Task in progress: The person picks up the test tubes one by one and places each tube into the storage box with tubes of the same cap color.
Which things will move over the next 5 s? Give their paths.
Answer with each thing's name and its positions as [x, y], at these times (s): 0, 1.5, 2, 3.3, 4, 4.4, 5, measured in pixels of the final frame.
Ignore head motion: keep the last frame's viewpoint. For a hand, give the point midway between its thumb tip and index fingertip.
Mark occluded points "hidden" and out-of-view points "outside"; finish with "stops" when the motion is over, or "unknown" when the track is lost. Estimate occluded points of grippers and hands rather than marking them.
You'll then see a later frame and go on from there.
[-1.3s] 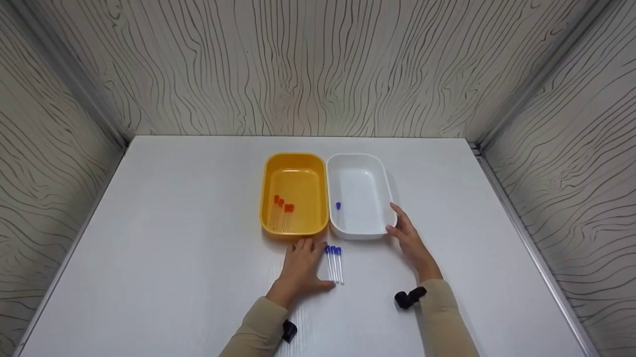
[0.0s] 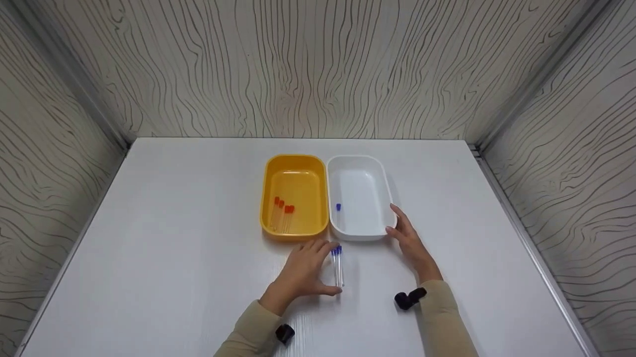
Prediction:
blue-capped test tube: [336, 265] [354, 213] [357, 204] [356, 213] [353, 219] stops
left hand: [348, 275] [364, 223] [365, 213] [364, 222] [367, 215] [364, 217] [362, 235]

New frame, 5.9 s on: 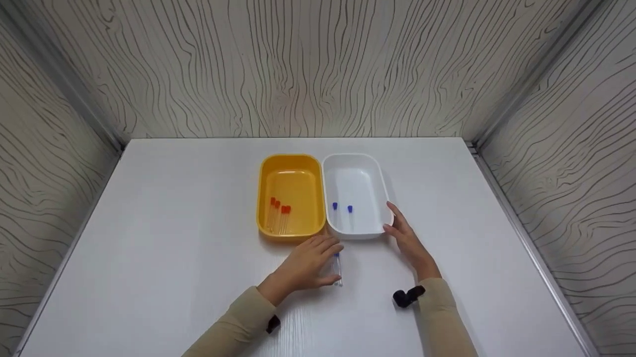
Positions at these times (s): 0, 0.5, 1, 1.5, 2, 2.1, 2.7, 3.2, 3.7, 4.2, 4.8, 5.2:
blue-capped test tube: [335, 267] [335, 267] [335, 267] [334, 266] [333, 260] [333, 259] [341, 243] [344, 222] [352, 209] [361, 204] [366, 207] [365, 209]
left hand: [350, 269] [342, 273] [343, 272] [343, 273] [342, 268] [343, 267] [351, 252] [354, 231] [362, 218] [370, 213] stops

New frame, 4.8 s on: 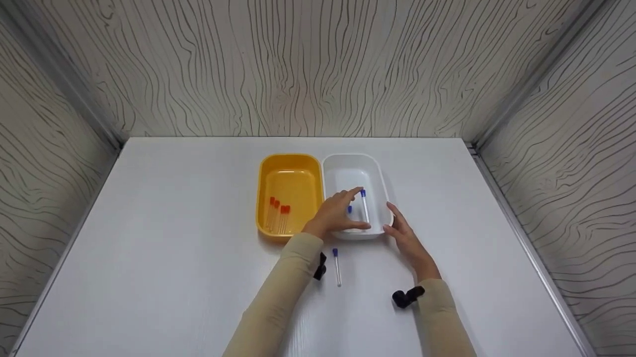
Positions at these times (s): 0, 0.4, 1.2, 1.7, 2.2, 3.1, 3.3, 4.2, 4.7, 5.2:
left hand: [374, 215] [373, 218] [373, 214] [368, 215] [364, 223] [355, 257] [351, 262] [347, 272] stops

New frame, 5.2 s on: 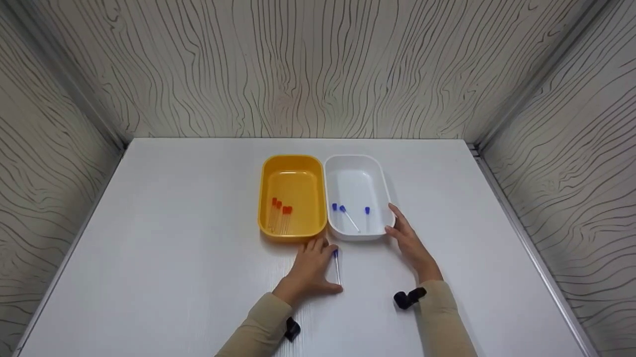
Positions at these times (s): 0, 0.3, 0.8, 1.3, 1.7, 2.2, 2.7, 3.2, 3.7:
blue-capped test tube: [338, 268] [339, 267] [345, 263] [350, 258] [354, 243] [357, 230] [361, 220] [364, 208] [363, 210]
left hand: [348, 275] [349, 274] [357, 271] [361, 263] [365, 251] [369, 236] [371, 226] [373, 216] [372, 217]

